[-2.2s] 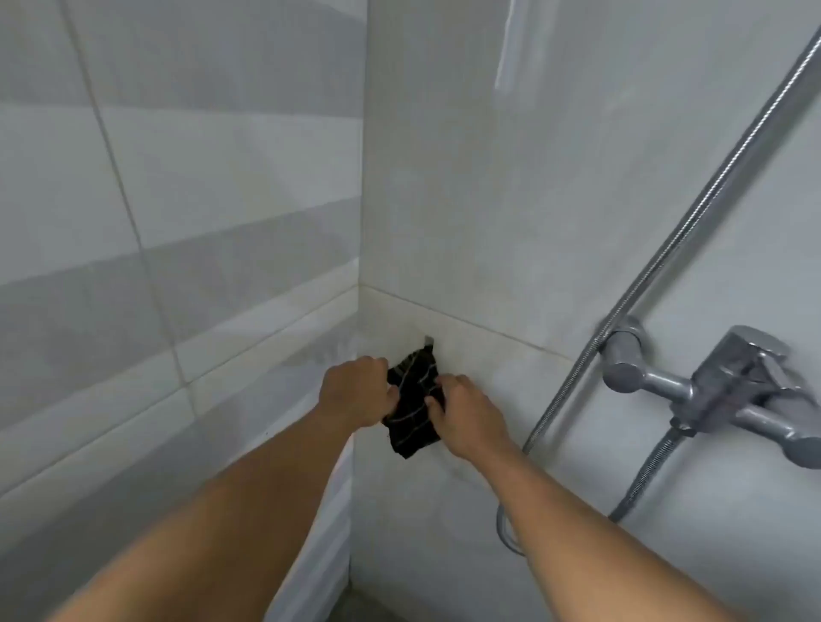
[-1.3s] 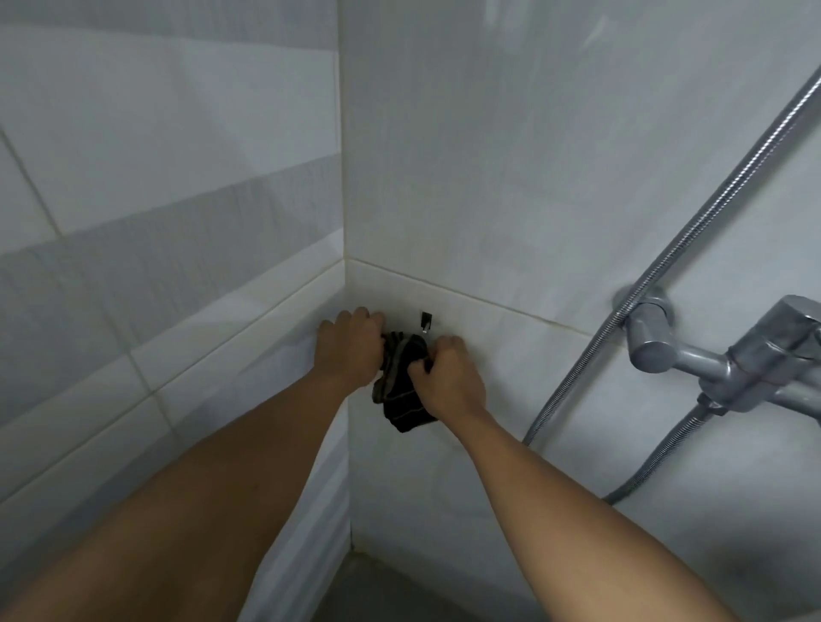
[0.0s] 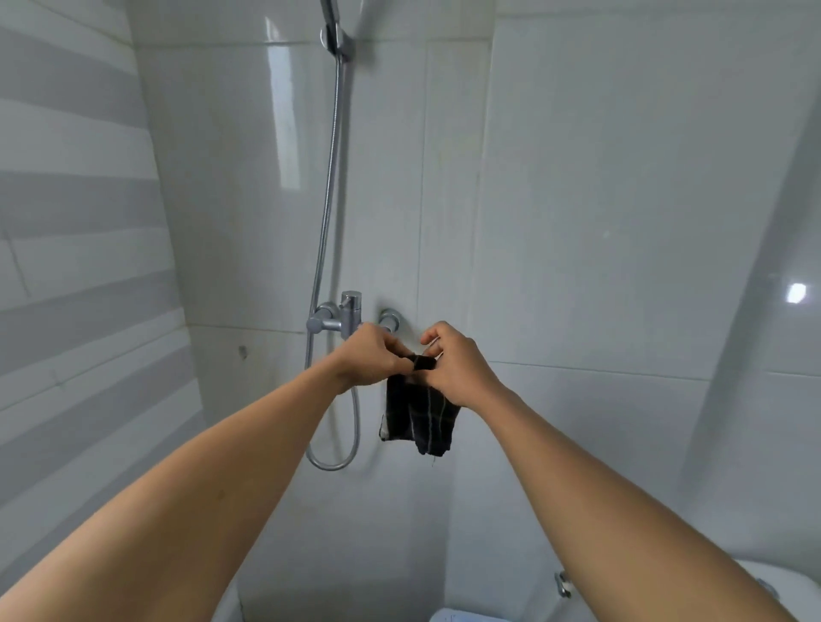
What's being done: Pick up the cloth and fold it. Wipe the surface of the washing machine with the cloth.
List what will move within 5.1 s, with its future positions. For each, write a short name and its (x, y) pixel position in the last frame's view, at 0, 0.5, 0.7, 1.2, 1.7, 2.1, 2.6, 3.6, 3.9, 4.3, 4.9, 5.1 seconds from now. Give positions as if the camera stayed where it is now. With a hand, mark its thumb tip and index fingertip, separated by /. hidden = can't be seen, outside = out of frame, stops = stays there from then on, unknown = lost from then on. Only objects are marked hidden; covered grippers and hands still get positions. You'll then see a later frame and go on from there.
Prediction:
dark plaid cloth: (419, 408) (453, 385) (457, 382) (469, 378) (478, 384) (474, 373) (486, 348) (490, 341) (490, 342) (510, 383) (481, 536) (467, 598)
left hand: (411, 369)/(411, 369) (435, 326)/(440, 327) (434, 317)/(439, 321) (461, 344)/(434, 335) (463, 357)/(448, 343) (476, 371)/(431, 345) (467, 333)/(465, 293) (482, 297)/(488, 303) (511, 315)/(528, 322) (504, 333)/(510, 350) (431, 510)/(427, 477) (424, 577)/(424, 543)
right hand: (405, 376)/(422, 342) (451, 362)/(470, 352) (454, 361)/(465, 353) (482, 344)/(485, 348) (510, 354)/(493, 358) (504, 340)/(493, 348) (513, 328)/(510, 313) (521, 281)/(481, 286) (504, 323)/(513, 280) (532, 350)/(535, 322) (486, 513)/(487, 501) (469, 575)/(469, 566)

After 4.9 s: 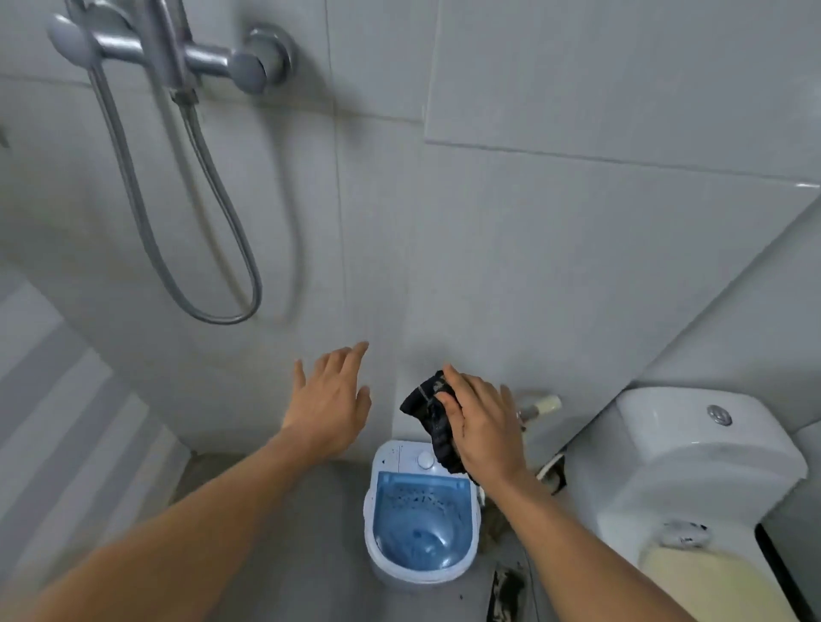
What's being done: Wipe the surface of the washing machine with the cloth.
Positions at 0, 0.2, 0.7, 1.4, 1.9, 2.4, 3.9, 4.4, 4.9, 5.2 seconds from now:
dark plaid cloth: (436, 417) (414, 461) (386, 474) (388, 476) (390, 471) (401, 469) (433, 461) (440, 464) (449, 460) (457, 468)
left hand: (365, 384)/(360, 340) (363, 441)/(363, 404) (363, 452)/(361, 425) (374, 518)/(368, 477) (383, 556)/(376, 492) (386, 558)/(374, 491) (385, 561)/(375, 491) (380, 569)/(372, 492) stops
right hand: (445, 390)/(447, 369) (417, 440)/(418, 426) (378, 466)/(379, 442) (376, 472)/(378, 444) (378, 466)/(379, 441) (393, 458)/(402, 436) (432, 454)/(433, 440) (435, 462)/(436, 442) (444, 457)/(448, 443) (459, 454)/(456, 447)

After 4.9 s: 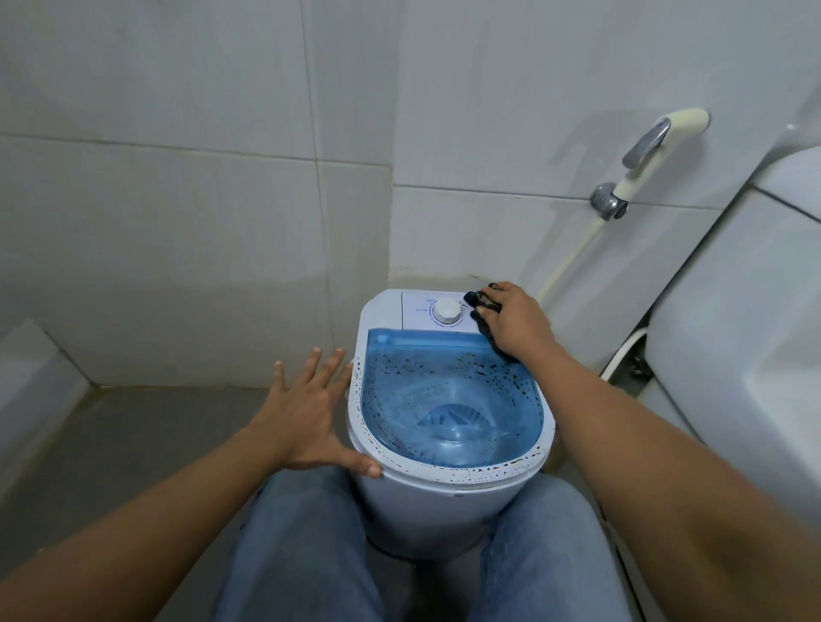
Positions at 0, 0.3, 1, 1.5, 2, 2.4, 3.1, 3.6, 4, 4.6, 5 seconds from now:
dark plaid cloth: (485, 315) (503, 312) (480, 335) (413, 320) (466, 344) (464, 311) (506, 334) (528, 354) (508, 343) (521, 368) (527, 411)
right hand: (478, 306)/(480, 291) (506, 284)/(499, 278) (477, 343)/(468, 321) (419, 324)/(400, 289) (469, 339)/(451, 326) (461, 311)/(457, 286) (513, 321)/(511, 308) (531, 318)/(507, 333) (510, 322)/(513, 298) (529, 354)/(520, 328) (540, 391)/(539, 358)

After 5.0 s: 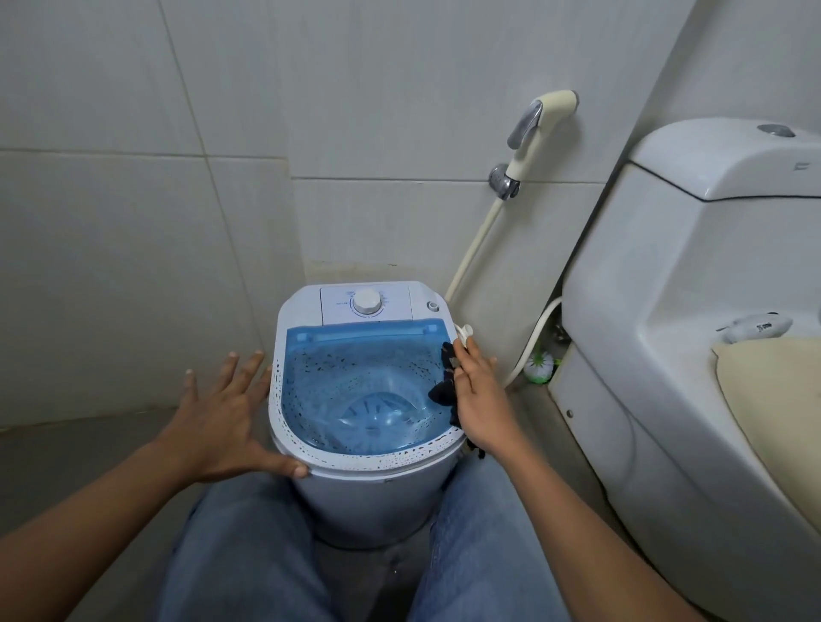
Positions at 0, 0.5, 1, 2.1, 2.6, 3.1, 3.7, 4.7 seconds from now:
dark plaid cloth: (450, 389) (452, 405) (448, 413) (411, 428) (347, 404) (334, 346) (301, 335) (428, 352)
left hand: (309, 468)/(276, 350) (307, 468)/(276, 350) (307, 467)/(276, 351) (289, 480)/(273, 358) (237, 494)/(215, 355) (234, 519)/(202, 368) (279, 510)/(260, 370) (291, 508)/(264, 373)
right hand: (460, 367)/(458, 337) (448, 401)/(452, 363) (433, 416)/(439, 378) (335, 459)/(338, 408) (256, 430)/(262, 378) (262, 362)/(259, 316) (287, 323)/(259, 304) (433, 340)/(420, 318)

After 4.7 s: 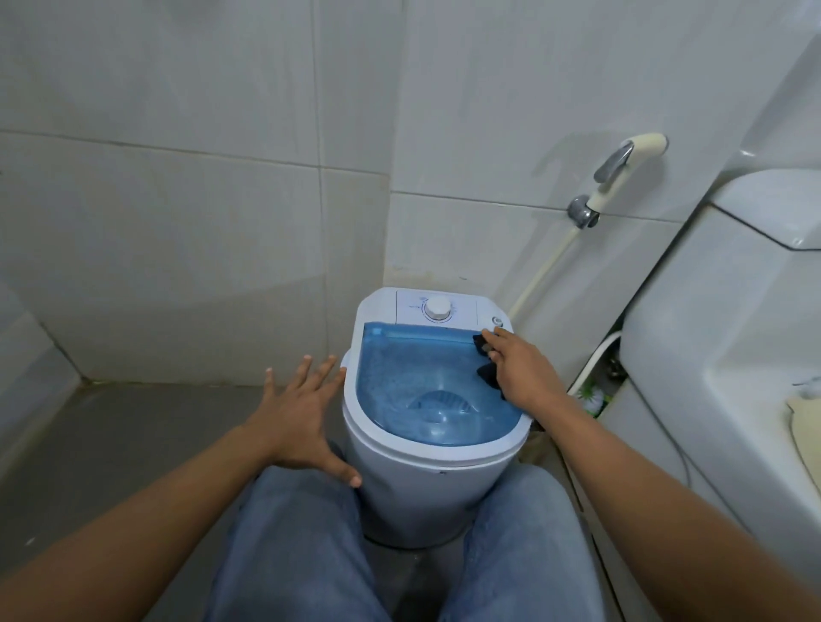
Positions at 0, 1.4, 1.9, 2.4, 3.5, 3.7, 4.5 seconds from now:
dark plaid cloth: (490, 363) (469, 401) (505, 422) (457, 380) (443, 347) (451, 346) (476, 396)
right hand: (497, 352)/(486, 330) (465, 402)/(455, 365) (477, 424)/(472, 406) (389, 376)/(387, 353) (406, 334)/(412, 312) (392, 354)/(390, 326) (458, 359)/(463, 325)

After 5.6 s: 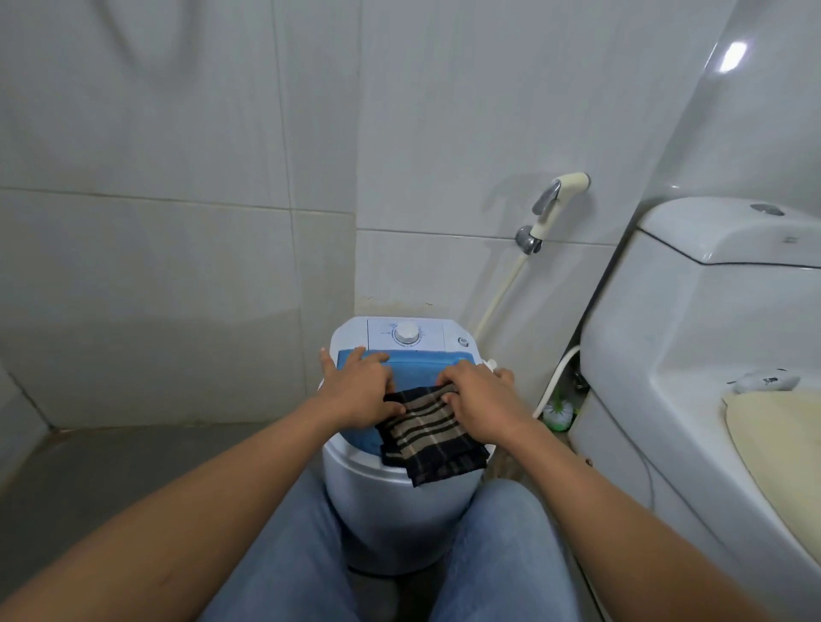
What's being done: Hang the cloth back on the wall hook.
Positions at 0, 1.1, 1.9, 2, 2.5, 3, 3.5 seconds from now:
dark plaid cloth: (431, 435) (382, 236) outside outside outside outside outside
left hand: (404, 405)/(388, 396) (363, 194)/(370, 183) outside outside unknown
right hand: (451, 389)/(435, 382) (428, 190)/(415, 191) outside outside outside outside outside

